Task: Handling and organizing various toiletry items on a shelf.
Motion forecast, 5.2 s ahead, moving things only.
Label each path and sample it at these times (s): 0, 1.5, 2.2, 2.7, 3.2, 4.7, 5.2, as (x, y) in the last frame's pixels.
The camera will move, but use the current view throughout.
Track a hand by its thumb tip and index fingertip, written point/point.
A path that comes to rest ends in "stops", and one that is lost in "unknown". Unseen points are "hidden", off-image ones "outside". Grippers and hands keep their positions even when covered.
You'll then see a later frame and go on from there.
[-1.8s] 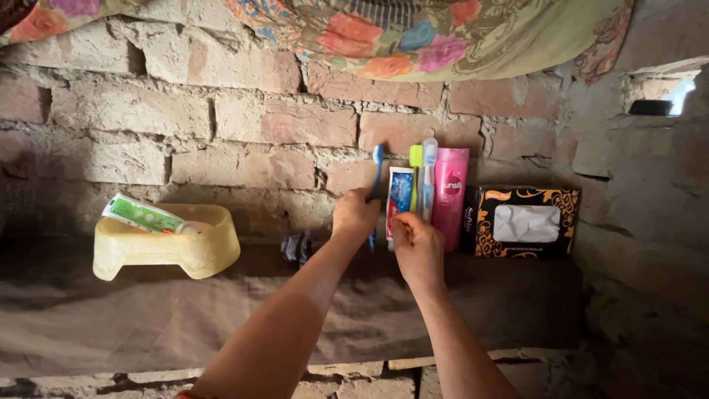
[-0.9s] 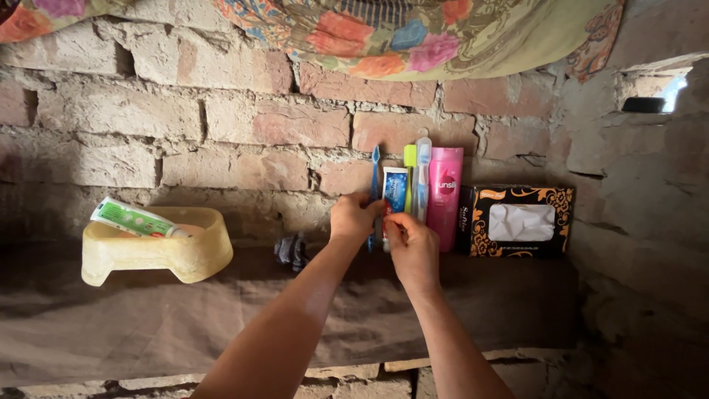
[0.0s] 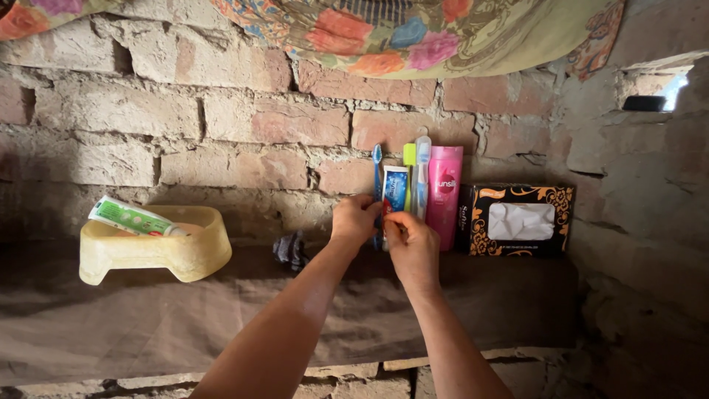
small dark cloth: (289, 250) (289, 250) (280, 241) (272, 233) (162, 216) (38, 269) outside
green Colgate toothpaste tube: (133, 218) (133, 218) (133, 218) (133, 218) (133, 218) (33, 193) outside
left hand: (381, 204)/(378, 207) (367, 210)/(361, 200) (309, 250)/(315, 245) (278, 246)/(279, 215) (176, 203)/(166, 198) (8, 255)/(14, 257) outside
right hand: (387, 221)/(387, 215) (389, 218)/(390, 213) (383, 225)/(383, 219) (375, 234)/(378, 224) (238, 220)/(239, 211) (176, 210)/(185, 207) (20, 339)/(20, 311)

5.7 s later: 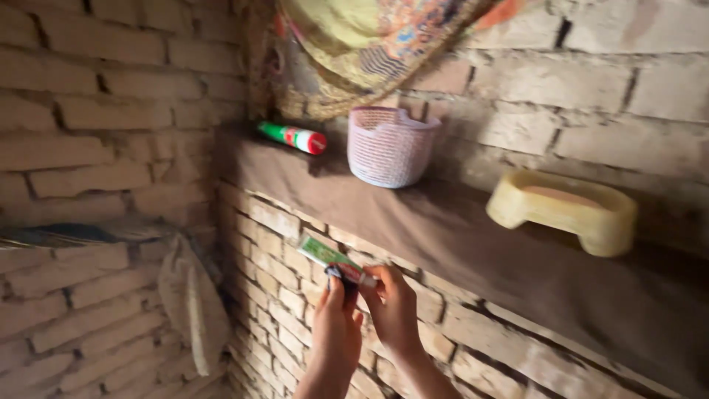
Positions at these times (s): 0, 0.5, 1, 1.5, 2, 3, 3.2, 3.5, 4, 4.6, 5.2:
small dark cloth: (341, 279) (282, 289) (236, 294) (221, 298) (207, 305) (193, 303) (191, 303) (187, 304) (187, 304) (184, 305) (178, 309)
green Colgate toothpaste tube: (335, 260) (257, 266) (219, 263) (186, 279) (168, 298) (166, 301) (168, 302) (169, 303) (175, 305) (177, 309) (177, 313)
left hand: (333, 280)/(343, 274) (282, 291)/(286, 287) (219, 295)/(233, 292) (229, 297)/(235, 301) (216, 304)/(219, 303) (199, 303)/(202, 300) (198, 302)/(202, 299) (195, 302)/(199, 299) (196, 303)/(199, 299) (189, 302)/(194, 300) (184, 304)/(188, 301)
right hand: (362, 278)/(363, 267) (292, 296)/(296, 288) (258, 287)/(262, 281) (232, 300)/(232, 297) (220, 312)/(220, 306) (214, 318)/(215, 311) (217, 319)/(216, 314) (215, 321)/(217, 317) stops

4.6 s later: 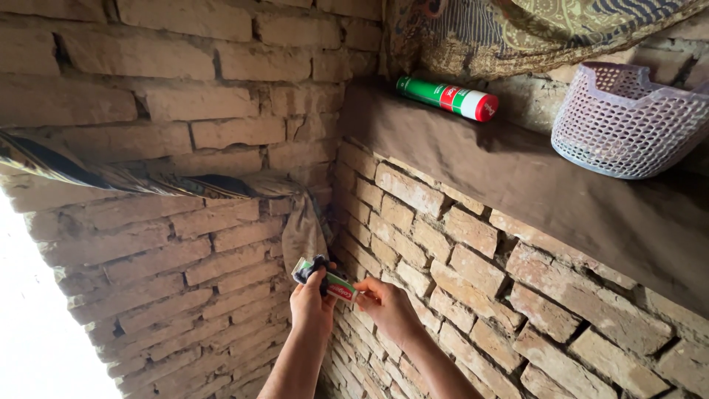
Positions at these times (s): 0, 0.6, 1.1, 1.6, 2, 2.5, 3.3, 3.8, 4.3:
small dark cloth: (314, 272) (306, 274) (313, 271) (321, 276) (345, 287) (354, 299) (358, 305) (352, 297) (351, 292)
green Colgate toothpaste tube: (327, 282) (330, 287) (350, 275) (365, 274) (402, 275) (409, 278) (403, 283) (398, 288) (399, 288)
left hand: (319, 269)/(321, 267) (312, 270)/(315, 267) (321, 267)/(321, 262) (329, 273)/(330, 273) (344, 283)/(347, 280) (348, 290)/(362, 294) (357, 294)/(360, 289) (349, 284)/(354, 287) (349, 282)/(354, 282)
right hand: (355, 298)/(352, 293) (357, 299)/(352, 296) (370, 279)/(367, 277) (384, 276)/(383, 283) (379, 277)/(378, 276) (385, 276)/(383, 273) (380, 283)/(380, 278) (372, 294)/(370, 289) (371, 291)/(370, 287)

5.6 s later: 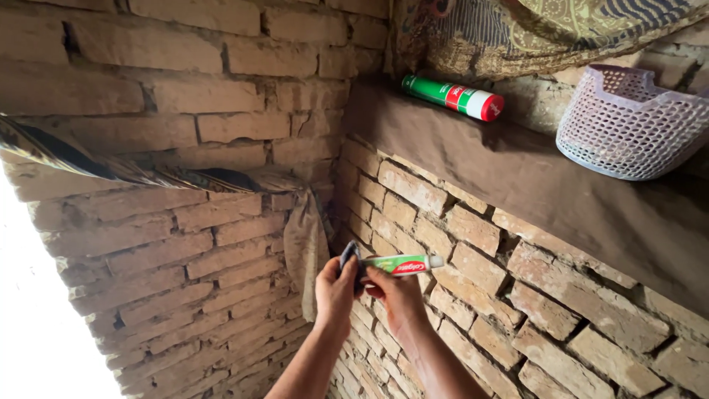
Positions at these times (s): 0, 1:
small dark cloth: (352, 266) (352, 284)
green Colgate toothpaste tube: (399, 265) (417, 260)
right hand: (373, 267)/(370, 265) (390, 258)/(389, 257)

